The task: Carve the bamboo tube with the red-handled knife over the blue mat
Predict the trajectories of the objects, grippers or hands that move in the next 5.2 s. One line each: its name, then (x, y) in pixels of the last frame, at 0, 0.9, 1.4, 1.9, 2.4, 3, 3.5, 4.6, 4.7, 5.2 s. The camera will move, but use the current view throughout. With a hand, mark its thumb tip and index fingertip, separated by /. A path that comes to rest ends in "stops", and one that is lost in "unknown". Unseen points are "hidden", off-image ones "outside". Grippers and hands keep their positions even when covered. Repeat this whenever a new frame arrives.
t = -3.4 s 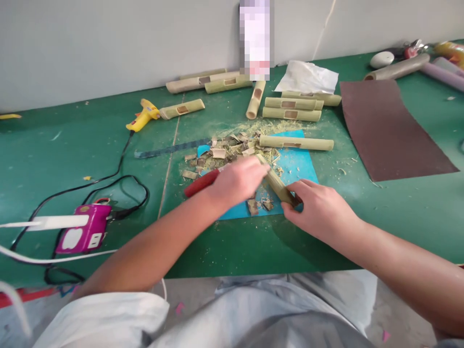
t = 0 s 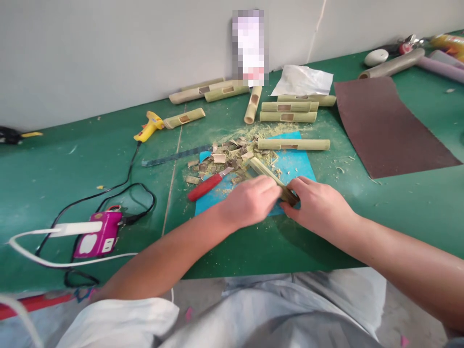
left hand: (275, 190)/(271, 195) (270, 184)/(268, 190) (268, 178)/(265, 184) (271, 180)/(269, 184) (269, 178)/(271, 180) (259, 159)/(261, 159) (254, 162)/(262, 152) (263, 176)/(267, 172) (263, 173)/(267, 173) (265, 179)/(270, 179)

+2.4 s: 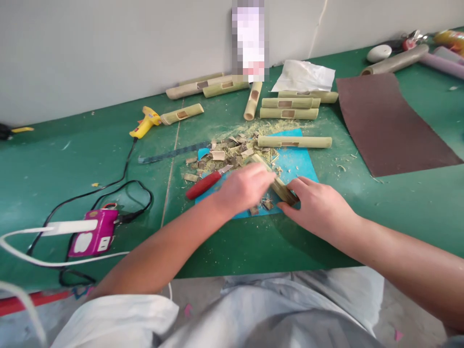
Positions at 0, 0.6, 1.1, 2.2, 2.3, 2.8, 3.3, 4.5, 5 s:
left hand: (270, 177)/(272, 179) (260, 158)/(262, 158) (255, 161)/(263, 151) (263, 174)/(268, 171) (264, 172)/(268, 172) (266, 178)/(271, 178) (263, 173)/(266, 174) (269, 185)/(274, 183) (261, 176)/(268, 175)

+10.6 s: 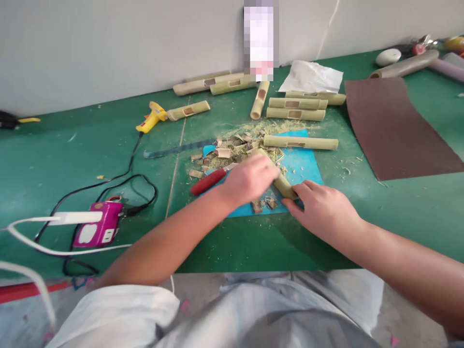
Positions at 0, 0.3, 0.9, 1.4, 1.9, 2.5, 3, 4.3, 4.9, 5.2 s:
left hand: (276, 176)/(275, 178) (272, 167)/(274, 168) (263, 164)/(267, 159) (265, 169)/(270, 162) (267, 168)/(269, 163) (271, 177)/(273, 175) (263, 166)/(264, 166) (279, 190)/(281, 186) (278, 188)/(281, 185) (282, 196)/(287, 192)

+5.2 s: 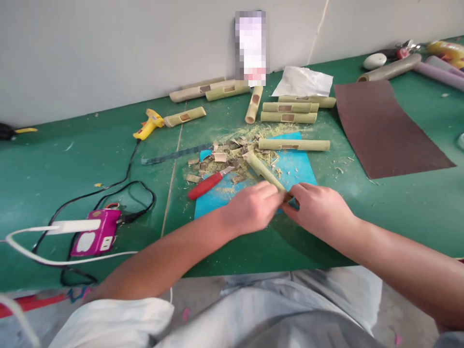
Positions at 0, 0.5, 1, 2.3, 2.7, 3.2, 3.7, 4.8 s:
green bamboo tube with a cut slot: (269, 176) (268, 176) (269, 178) (263, 183) (266, 185) (292, 163) (321, 143) (317, 150)
left hand: (277, 197)/(282, 193) (279, 201)/(283, 196) (267, 185)/(271, 182) (242, 159)/(246, 157) (246, 164)/(252, 161) stops
right hand: (287, 202)/(296, 203) (285, 203)/(297, 204) (285, 202)/(297, 205) (278, 207)/(276, 191) (281, 201)/(288, 197) (307, 170)/(312, 158) (330, 154)/(345, 132) (321, 157)/(331, 141)

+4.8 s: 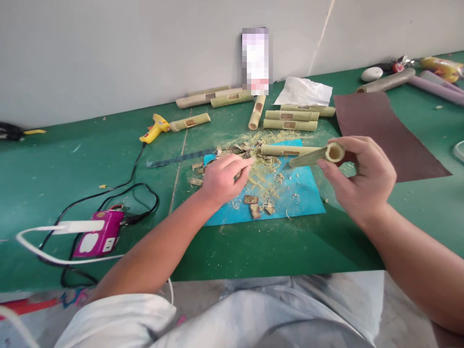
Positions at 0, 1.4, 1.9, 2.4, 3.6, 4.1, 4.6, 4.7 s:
green bamboo tube with a cut slot: (317, 157) (301, 164) (284, 181) (285, 192) (283, 196) (285, 202) stops
left hand: (247, 167)/(253, 163) (249, 168)/(256, 164) (243, 164)/(250, 162) (250, 169)/(256, 167) (253, 189)/(257, 187) (259, 186)/(260, 183) (264, 192)/(268, 188) (261, 191)/(266, 186)
right hand: (321, 163)/(330, 148) (301, 165)/(275, 128) (274, 182)/(253, 175) (296, 184)/(291, 167) (301, 208)/(296, 202) (294, 215)/(287, 202) stops

